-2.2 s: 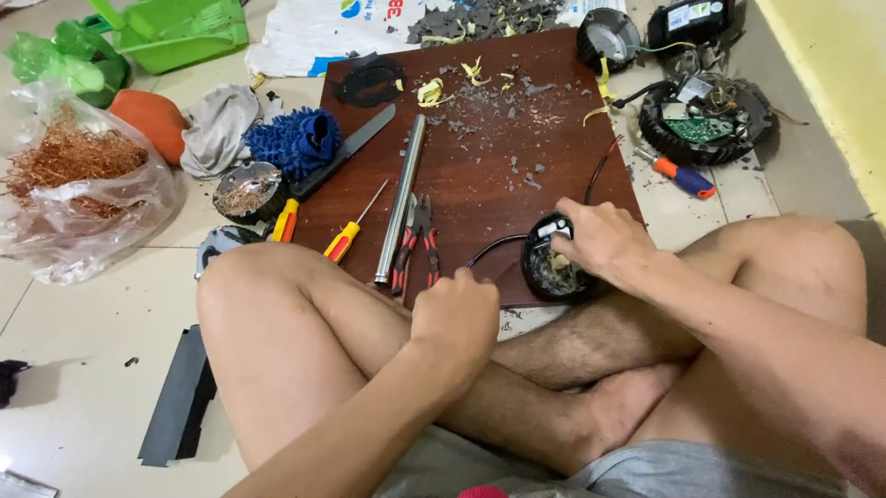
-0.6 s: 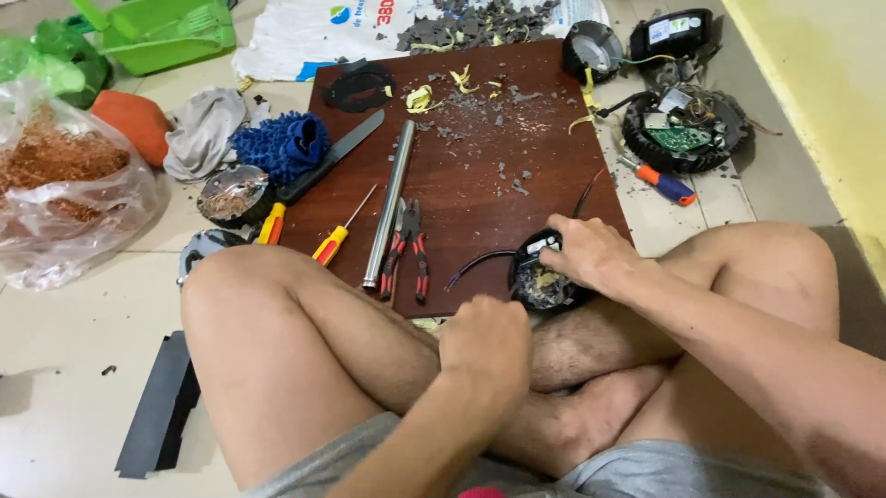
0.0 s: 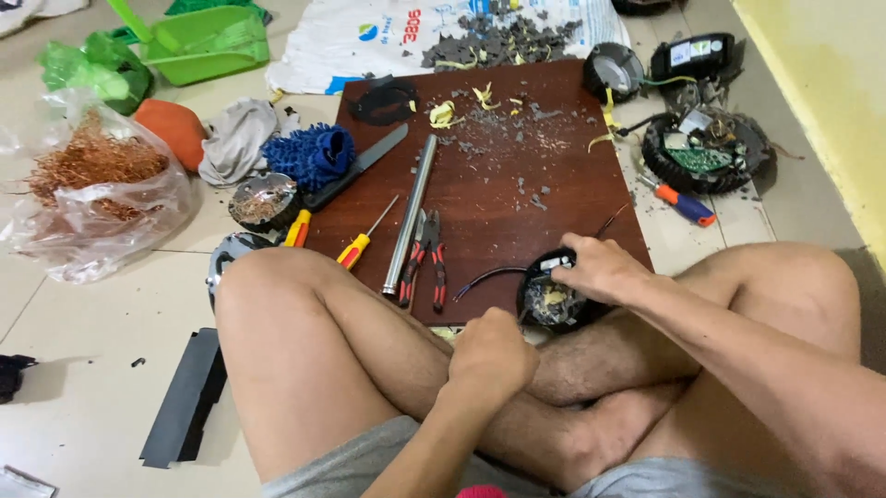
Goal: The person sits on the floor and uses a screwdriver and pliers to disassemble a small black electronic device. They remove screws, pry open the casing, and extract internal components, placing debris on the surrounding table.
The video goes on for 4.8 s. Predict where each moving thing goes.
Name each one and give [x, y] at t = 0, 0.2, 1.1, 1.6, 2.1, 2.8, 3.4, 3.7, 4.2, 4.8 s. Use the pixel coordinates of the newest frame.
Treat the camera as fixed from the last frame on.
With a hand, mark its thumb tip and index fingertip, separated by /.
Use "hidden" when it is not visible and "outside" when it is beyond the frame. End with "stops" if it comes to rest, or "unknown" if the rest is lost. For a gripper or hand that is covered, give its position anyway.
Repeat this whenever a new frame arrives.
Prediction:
round black electronic device with wires: [556, 292] [559, 291] [549, 285] [545, 285] [552, 273] [572, 221] [568, 182] [590, 181] [586, 253] [594, 256]
blue-handled screwdriver: [518, 324] [514, 325] [512, 308] [516, 310] [521, 313] [510, 291] [481, 286] [482, 288] [527, 310] [531, 317]
left hand: [507, 343]/[512, 344] [501, 339]/[509, 341] [499, 350]/[502, 345] [484, 332]/[485, 335] [503, 343]/[495, 338] [498, 314]/[502, 301] [477, 295]/[483, 286] [482, 305]/[480, 282] [523, 319]/[533, 304] [529, 325]/[537, 314]
right hand: [552, 271]/[561, 255] [556, 271]/[564, 257] [553, 268]/[559, 252] [548, 266]/[554, 248] [559, 257]/[560, 230] [583, 213]/[611, 170] [584, 204]/[587, 160] [605, 199]/[612, 161] [593, 238]/[599, 217] [574, 246]/[592, 223]

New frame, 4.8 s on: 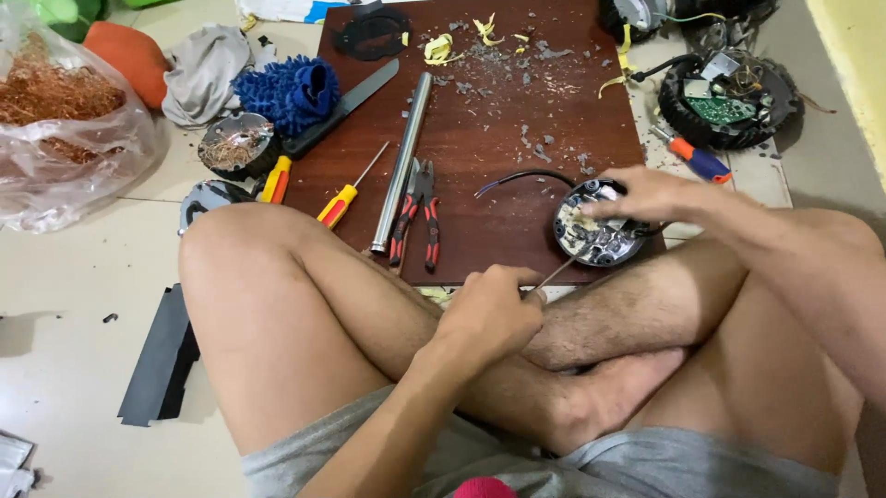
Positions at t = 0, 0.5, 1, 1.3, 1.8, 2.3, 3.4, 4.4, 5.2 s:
round black electronic device with wires: [599, 223] [590, 231] [592, 229] [592, 232] [594, 233] [590, 233] [589, 230] [588, 238] [580, 236]
blue-handled screwdriver: [534, 289] [546, 288] [547, 286] [544, 281] [563, 280] [580, 279] [534, 291] [577, 290] [563, 284]
left hand: [532, 298]/[540, 286] [535, 300]/[547, 289] [533, 295]/[543, 286] [534, 298]/[542, 288] [542, 275]/[545, 281] [594, 334]/[580, 321] [526, 303]/[532, 296] [584, 340]/[574, 337] [518, 293]/[520, 285]
right hand: [580, 212]/[598, 187] [582, 178]/[596, 188] [591, 179]/[597, 190] [588, 182]/[599, 191] [593, 180]/[599, 193] [586, 183]/[600, 194] [588, 183]/[594, 191] [599, 188]/[601, 208] [579, 188]/[593, 190]

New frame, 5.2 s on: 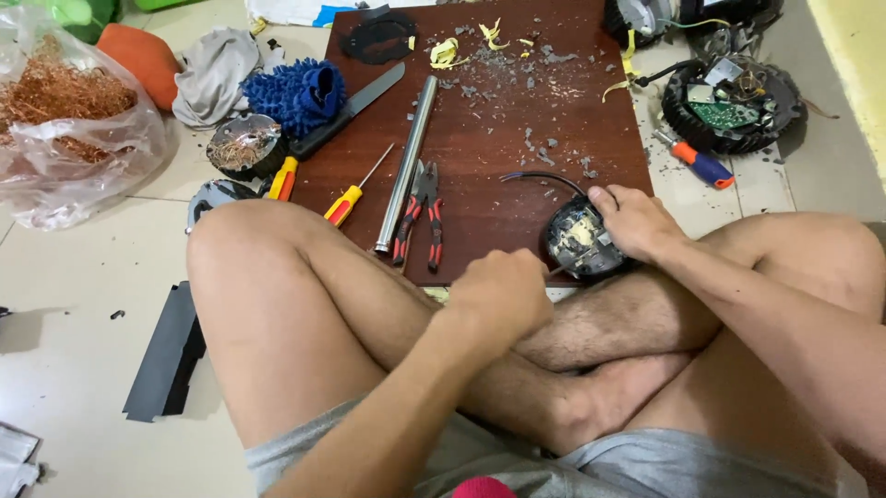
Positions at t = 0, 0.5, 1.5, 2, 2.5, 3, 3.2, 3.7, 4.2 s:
round black electronic device with wires: [588, 238] [597, 236] [593, 237] [591, 237] [586, 242] [593, 239] [589, 247] [576, 252] [576, 254]
blue-handled screwdriver: [570, 285] [562, 282] [569, 289] [565, 278] [522, 274] [536, 276] [527, 274] [492, 272] [492, 269]
left hand: [525, 292]/[527, 284] [550, 314]/[554, 291] [570, 303]/[567, 294] [562, 290]/[564, 279] [502, 293]/[518, 283] [521, 297]/[538, 283] [513, 283]/[530, 275] [485, 278]/[502, 270] [482, 277]/[497, 270]
right hand: [589, 190]/[602, 192] [598, 189]/[606, 194] [603, 188]/[610, 195] [599, 189]/[608, 195] [584, 193]/[587, 206] [587, 191]/[589, 208] [582, 199]/[585, 213] [570, 206]/[568, 219] [568, 209]/[567, 220]

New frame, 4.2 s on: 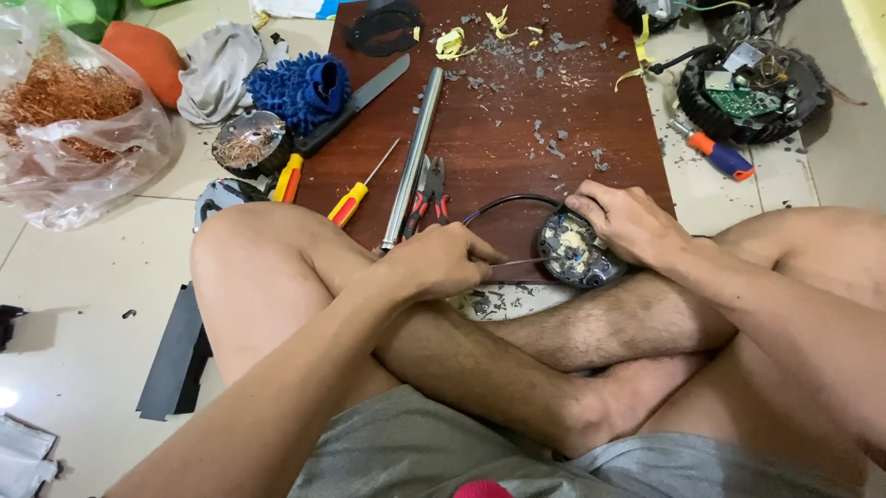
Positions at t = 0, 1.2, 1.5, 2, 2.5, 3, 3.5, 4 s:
round black electronic device with wires: [581, 246] [586, 247] [576, 232] [582, 229] [580, 228] [593, 224] [594, 217] [585, 221]
blue-handled screwdriver: [494, 264] hidden hidden [537, 265] [541, 262] [548, 260] [554, 258] [550, 272]
left hand: [484, 273]/[500, 265] [543, 248]/[555, 234] [569, 304]/[567, 301] [524, 281]/[537, 269] [535, 281]/[542, 269] [571, 279]/[571, 277] [544, 294]/[547, 266] [544, 284]/[553, 273]
right hand: [573, 200]/[572, 212] [579, 201]/[569, 206] [585, 182]/[593, 191] [582, 182]/[593, 188] [583, 177]/[596, 187] [613, 173]/[618, 185] [620, 179]/[625, 188] [608, 182]/[616, 188]

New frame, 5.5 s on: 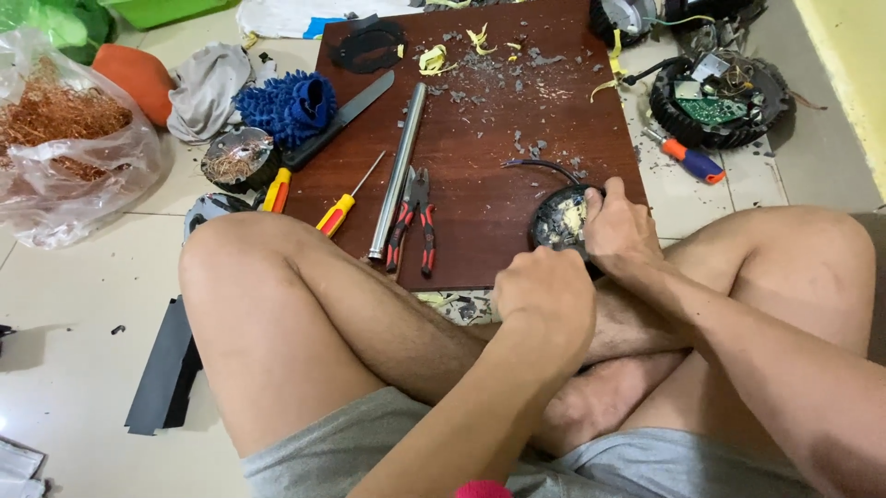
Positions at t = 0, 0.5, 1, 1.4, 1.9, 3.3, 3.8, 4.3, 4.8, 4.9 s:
round black electronic device with wires: [570, 227] [581, 228] [585, 225] [573, 235] [571, 239] [559, 118] [622, 84] [587, 221] stops
blue-handled screwdriver: hidden hidden hidden [537, 267] hidden [459, 244] [460, 246] [500, 271] [531, 265] [531, 263]
left hand: [553, 291]/[556, 292] [566, 263]/[577, 270] [544, 290]/[540, 289] [534, 295]/[540, 278] [549, 304]/[551, 295] [446, 264]/[465, 235] [467, 260]/[466, 238] [501, 286]/[511, 268] [526, 276]/[536, 261] [528, 278]/[533, 260]
right hand: [596, 191]/[604, 198] [608, 197]/[619, 204] [601, 191]/[629, 194] [587, 197]/[603, 202] [598, 209]/[608, 202] [576, 131]/[575, 99] [623, 102]/[669, 77] [605, 205]/[615, 187] stops

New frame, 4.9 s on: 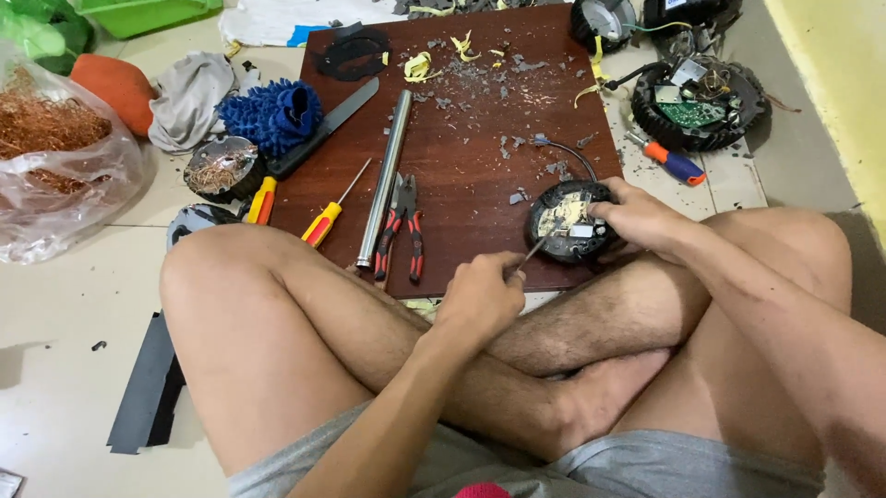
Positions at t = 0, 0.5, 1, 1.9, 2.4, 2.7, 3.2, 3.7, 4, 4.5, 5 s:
blue-handled screwdriver: [518, 267] [473, 239] stops
red and black pliers: [401, 224] [407, 220] [418, 228] [518, 246] [537, 250] [519, 250] [538, 275] [529, 255] [519, 276] [514, 248] [524, 249]
left hand: [514, 281]/[520, 263] [429, 230]/[413, 227] [408, 231]/[394, 219] [515, 254]/[497, 240] [530, 255]/[512, 251] [509, 252]/[500, 250] [567, 257]/[565, 278] [545, 289]/[527, 284] [536, 283]/[528, 275] [504, 251]/[495, 246] [517, 261]/[501, 255]
right hand: [589, 207]/[594, 189] [593, 197]/[614, 192] [603, 195]/[617, 196] [599, 203]/[610, 199] [596, 213]/[606, 204] [594, 215]/[605, 211] [602, 216]/[608, 202] [594, 211]/[604, 206] stops

